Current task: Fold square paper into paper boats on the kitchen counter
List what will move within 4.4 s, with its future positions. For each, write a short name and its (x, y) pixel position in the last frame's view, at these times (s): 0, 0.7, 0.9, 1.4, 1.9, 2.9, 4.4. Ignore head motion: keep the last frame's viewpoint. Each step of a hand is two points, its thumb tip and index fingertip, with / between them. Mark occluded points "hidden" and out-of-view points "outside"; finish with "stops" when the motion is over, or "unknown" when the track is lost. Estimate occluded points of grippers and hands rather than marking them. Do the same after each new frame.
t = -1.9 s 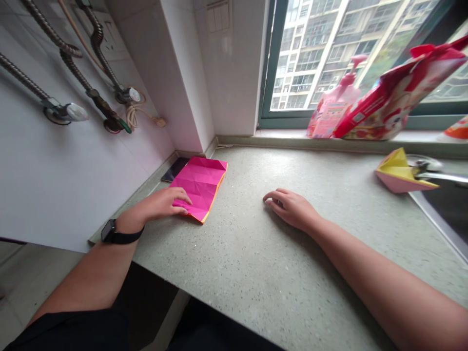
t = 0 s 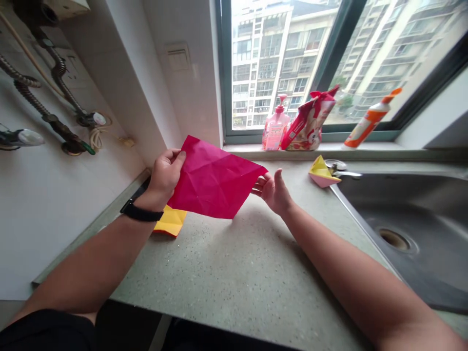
pink paper sheet: (216, 179) (239, 215) (239, 219) (240, 218) (241, 220) (241, 217) (238, 215)
left hand: (186, 150)/(185, 155) (214, 213)/(216, 202) (235, 244)/(245, 219) (253, 244)/(256, 221) (255, 250)/(257, 223) (253, 246)/(256, 224) (251, 286)/(271, 263)
right hand: (273, 168)/(249, 172) (263, 190)/(254, 175) (257, 183)/(249, 169) (228, 219)/(219, 208) (233, 205)/(225, 193) (227, 214)/(221, 206) (237, 205)/(231, 196)

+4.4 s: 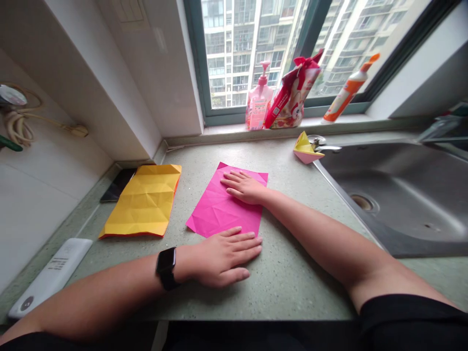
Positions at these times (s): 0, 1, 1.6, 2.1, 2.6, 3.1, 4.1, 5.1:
pink paper sheet: (228, 203) (233, 205) (232, 204) (231, 199) (228, 184) (213, 187) (225, 201) (218, 196)
left hand: (249, 274)/(266, 247) (220, 255)/(222, 220) (241, 257)/(242, 241) (247, 247)/(243, 244) (220, 204)/(218, 203) (186, 206)/(188, 206) (207, 209)/(212, 195) (222, 214)/(223, 200)
right hand: (225, 193)/(219, 183) (230, 187)/(222, 182) (233, 181)/(226, 179) (235, 178)/(230, 177) (226, 212)/(219, 209) (237, 197)/(230, 199) (243, 188)/(241, 191) (217, 206)/(210, 191)

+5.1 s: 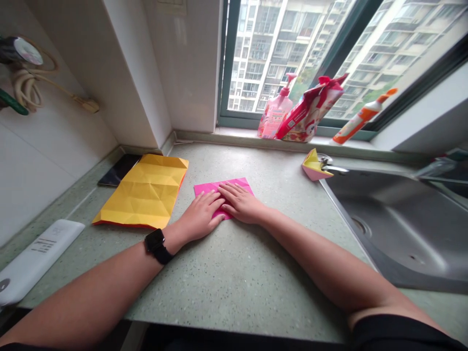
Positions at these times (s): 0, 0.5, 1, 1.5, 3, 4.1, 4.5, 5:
pink paper sheet: (223, 197) (225, 194) (227, 195) hidden (228, 197) (233, 196) (230, 192) (229, 192)
left hand: (225, 216)/(227, 202) (231, 217)/(227, 190) (233, 212)/(227, 190) (216, 183)/(217, 171) (225, 218)/(232, 198) (217, 197)/(219, 182) (223, 211)/(229, 207) (224, 208)/(226, 205)
right hand: (220, 207)/(215, 190) (223, 208)/(221, 186) (226, 207)/(223, 185) unknown

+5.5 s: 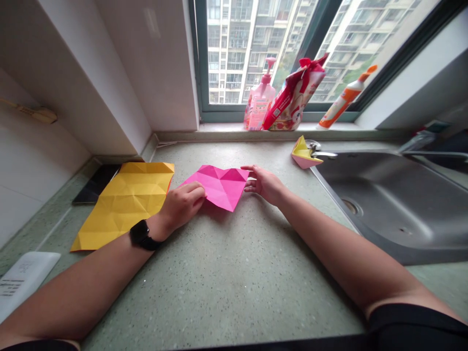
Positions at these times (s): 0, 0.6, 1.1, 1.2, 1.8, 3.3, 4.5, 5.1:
pink paper sheet: (218, 185) (219, 172) (221, 184) (221, 185) (226, 190) (223, 189) stops
left hand: (203, 196)/(203, 201) (200, 180)/(192, 186) (202, 181)/(194, 186) (204, 184)/(195, 187) (203, 196)/(208, 194) (216, 215)/(225, 207) (216, 222)/(225, 213) (217, 223)/(227, 211)
right hand: (248, 168)/(240, 169) (238, 184)/(234, 180) (238, 180)/(244, 184) (238, 181)/(243, 183) (241, 185)/(244, 183) (242, 192)/(234, 171) (233, 213)/(230, 214) (250, 202)/(251, 207)

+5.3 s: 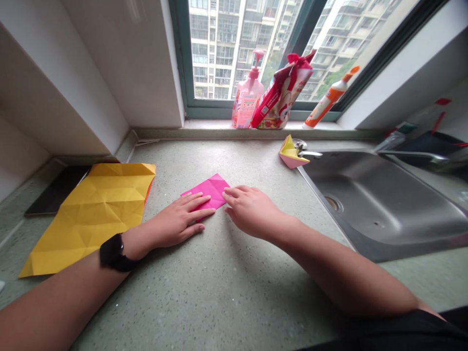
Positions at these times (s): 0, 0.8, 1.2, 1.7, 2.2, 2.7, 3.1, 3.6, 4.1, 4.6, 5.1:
left hand: (204, 229)/(215, 213) (198, 231)/(201, 229) (194, 232)/(198, 232) (195, 229)/(197, 231) (195, 231)/(196, 232) (195, 232)/(191, 234) (194, 230)/(194, 223) (193, 219)/(197, 212) (183, 206)/(185, 193) (190, 197)/(185, 198) (190, 197)/(187, 192)
right hand: (227, 207)/(225, 206) (220, 217)/(215, 210) (220, 220)/(207, 213) (218, 226)/(202, 221) (231, 211)/(227, 213) (238, 208)/(237, 210) (227, 217)/(219, 205) (206, 232)/(198, 220) (233, 207)/(233, 210) (231, 204)/(232, 206) (228, 201)/(229, 202)

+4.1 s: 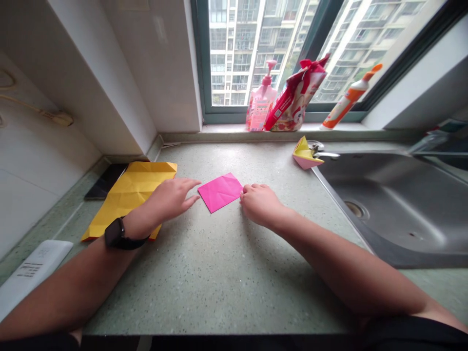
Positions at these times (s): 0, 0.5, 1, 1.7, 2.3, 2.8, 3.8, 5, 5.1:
pink paper sheet: (221, 192) (222, 192) (220, 193) (201, 200) (207, 204) (208, 205) (207, 205) (208, 201) (209, 199)
left hand: (200, 198)/(202, 187) (206, 192)/(201, 192) (206, 192)/(203, 187) (220, 215)/(220, 213) (210, 239)/(217, 222) (203, 242)/(213, 231) (204, 243)/(215, 231) (211, 241)/(220, 222) (211, 238)/(220, 219)
right hand: (245, 203)/(245, 206) (242, 200)/(244, 202) (240, 196)/(241, 199) (228, 212)/(215, 207) (235, 216)/(224, 216) (234, 215)/(226, 219) (227, 208)/(223, 205) (225, 214)/(220, 215) (226, 216)/(220, 216)

